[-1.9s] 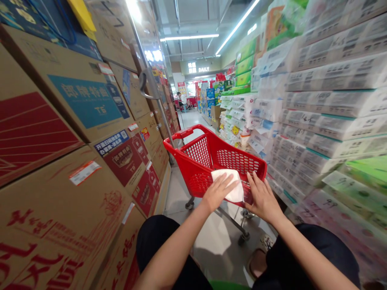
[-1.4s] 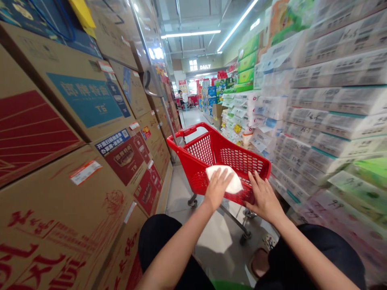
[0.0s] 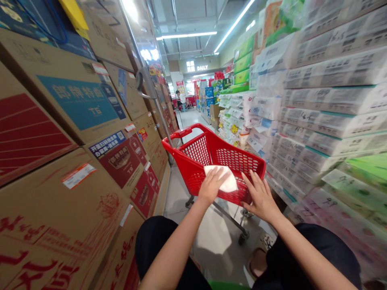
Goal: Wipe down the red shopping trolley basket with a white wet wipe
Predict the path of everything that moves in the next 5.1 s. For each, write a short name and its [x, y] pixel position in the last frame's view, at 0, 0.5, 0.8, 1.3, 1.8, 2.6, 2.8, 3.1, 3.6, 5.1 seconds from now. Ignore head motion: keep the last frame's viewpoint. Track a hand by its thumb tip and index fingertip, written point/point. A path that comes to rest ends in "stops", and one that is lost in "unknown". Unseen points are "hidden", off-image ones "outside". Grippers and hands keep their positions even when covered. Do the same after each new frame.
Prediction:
white wet wipe: [222, 177] [235, 185] [203, 167] [218, 177] [181, 166] [188, 168] [204, 173] [201, 174] [206, 181] [231, 177]
left hand: [219, 182]/[228, 174] [233, 192]/[244, 185] [203, 171]/[208, 165] [219, 184]/[229, 173] [181, 172]/[189, 161] [187, 173]/[195, 161] [205, 179]/[211, 168] [199, 179]/[208, 169] [207, 190]/[215, 182] [239, 189]/[241, 180]
right hand: [245, 199]/[244, 175] [246, 200]/[247, 176] [246, 198]/[247, 174] [232, 192]/[233, 170] [233, 194]/[230, 171] [231, 203]/[231, 175] [230, 203]/[230, 175] [232, 204]/[231, 177] [231, 206]/[230, 178] [241, 196]/[240, 177]

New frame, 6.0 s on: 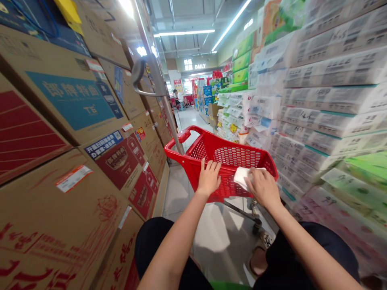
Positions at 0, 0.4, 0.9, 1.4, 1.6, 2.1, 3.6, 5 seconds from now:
red shopping trolley: [221, 167] [221, 167] [221, 168] [222, 169] [220, 167] [218, 168] [208, 166] [207, 165]
white wet wipe: [246, 178] [235, 170] [237, 178] [244, 180] [261, 181] [241, 180] [225, 199] [221, 194]
left hand: [222, 176]/[222, 164] [222, 178]/[223, 163] [222, 182]/[229, 168] [223, 183]/[226, 169] [219, 182]/[226, 167] [218, 184]/[222, 169] [213, 198]/[218, 178] [213, 201]/[213, 177]
right hand: [248, 180]/[248, 169] [222, 177]/[225, 162] [245, 181]/[244, 168] [224, 181]/[224, 164] [241, 187]/[240, 171] [231, 188]/[230, 170] [229, 217]/[225, 193] [221, 203]/[214, 193]

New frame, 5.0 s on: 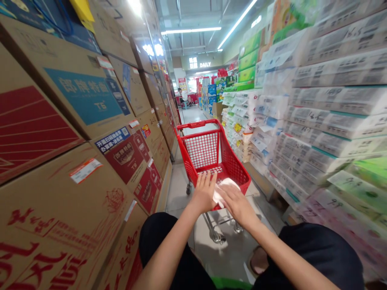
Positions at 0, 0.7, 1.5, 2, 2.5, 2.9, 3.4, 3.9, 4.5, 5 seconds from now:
red shopping trolley: [212, 163] [213, 163] [209, 164] [209, 164] [205, 168] [208, 167] [214, 166] [227, 168] [236, 167] [237, 164]
white wet wipe: [225, 192] [229, 192] [228, 189] [234, 179] [207, 197] [213, 184] [226, 169] [241, 163] [235, 170] [216, 182]
left hand: [217, 198]/[217, 174] [220, 201]/[221, 175] [212, 204]/[216, 179] [213, 203]/[218, 180] [184, 189]/[186, 175] [205, 196]/[197, 175] [210, 196]/[199, 172] [202, 197]/[191, 171] [211, 194]/[201, 169] [212, 192]/[204, 168]
right hand: [225, 200]/[217, 190] [217, 206]/[220, 188] [219, 203]/[222, 190] [239, 187]/[230, 179] [214, 203]/[203, 199] [211, 191]/[202, 184] [223, 173]/[220, 172] [241, 169]/[234, 163] [242, 177]/[232, 168] [215, 194]/[204, 185]

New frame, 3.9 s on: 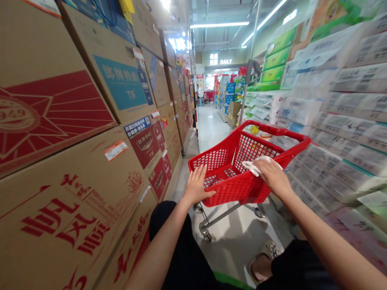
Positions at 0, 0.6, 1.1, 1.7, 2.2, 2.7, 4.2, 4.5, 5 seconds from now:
red shopping trolley: [243, 168] [253, 169] [254, 166] [252, 164] [248, 164] [243, 163] [249, 170] stops
white wet wipe: [259, 165] [251, 171] [231, 180] [233, 181] [246, 170] [254, 165] [286, 164] [272, 170] [258, 173]
left hand: [214, 193]/[206, 166] [223, 192]/[216, 166] [224, 190]/[219, 165] [226, 190]/[219, 164] [221, 182]/[223, 165] [222, 189]/[225, 170] [229, 192]/[234, 174] [226, 192]/[231, 175] [229, 194]/[235, 176]
right hand: [258, 172]/[251, 164] [258, 180]/[248, 169] [228, 192]/[218, 181] [235, 192]/[224, 182] [242, 179]/[233, 169] [251, 173]/[243, 162] [283, 172]/[274, 160] [273, 181]/[263, 169] [263, 185]/[251, 172]

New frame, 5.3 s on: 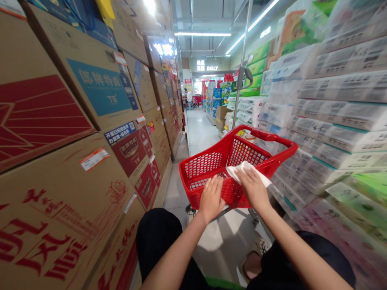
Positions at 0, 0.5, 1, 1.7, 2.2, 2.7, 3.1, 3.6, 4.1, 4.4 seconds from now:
red shopping trolley: [233, 172] [233, 171] [233, 171] [234, 167] stops
white wet wipe: [247, 174] [246, 174] [247, 173] [224, 178] [240, 171] [258, 163] [250, 168] [230, 181] [240, 169] [224, 180]
left hand: [221, 199]/[224, 179] [221, 199]/[224, 179] [222, 199]/[225, 179] [208, 195]/[210, 178] [214, 198]/[218, 181] [220, 201]/[224, 183] [216, 199]/[221, 183] [217, 197]/[220, 182] [215, 200]/[220, 184] [213, 202]/[217, 185]
right hand: [245, 182]/[236, 170] [244, 181]/[235, 170] [244, 180]/[236, 169] [225, 189]/[214, 178] [239, 187]/[236, 171] [250, 173]/[258, 160] [245, 179]/[252, 166] [224, 196]/[228, 183] [234, 175]/[232, 165] [224, 193]/[216, 180]

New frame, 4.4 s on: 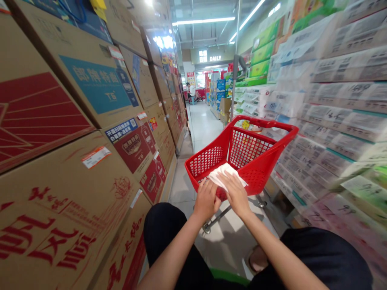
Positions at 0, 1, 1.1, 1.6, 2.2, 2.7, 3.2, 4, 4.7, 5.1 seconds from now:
red shopping trolley: [238, 160] [236, 159] [235, 159] [236, 160] [236, 159] [236, 159] [234, 158] [232, 158] [230, 159] [229, 156]
white wet wipe: [227, 176] [225, 175] [220, 178] [223, 180] [220, 184] [229, 183] [244, 169] [243, 165] [251, 179] [243, 177]
left hand: [215, 197]/[220, 181] [212, 188]/[207, 171] [211, 190]/[206, 172] [213, 191]/[207, 173] [210, 189]/[205, 172] [214, 189]/[208, 171] [216, 190]/[207, 172] [210, 188]/[206, 171] [213, 187]/[214, 173] [221, 191]/[226, 176]
right hand: [227, 189]/[218, 176] [223, 188]/[213, 175] [217, 193]/[207, 180] [220, 192]/[210, 180] [219, 199]/[208, 188] [229, 197]/[220, 185] [246, 179]/[242, 168] [240, 175]/[234, 163] [247, 191]/[242, 176] [243, 189]/[234, 174]

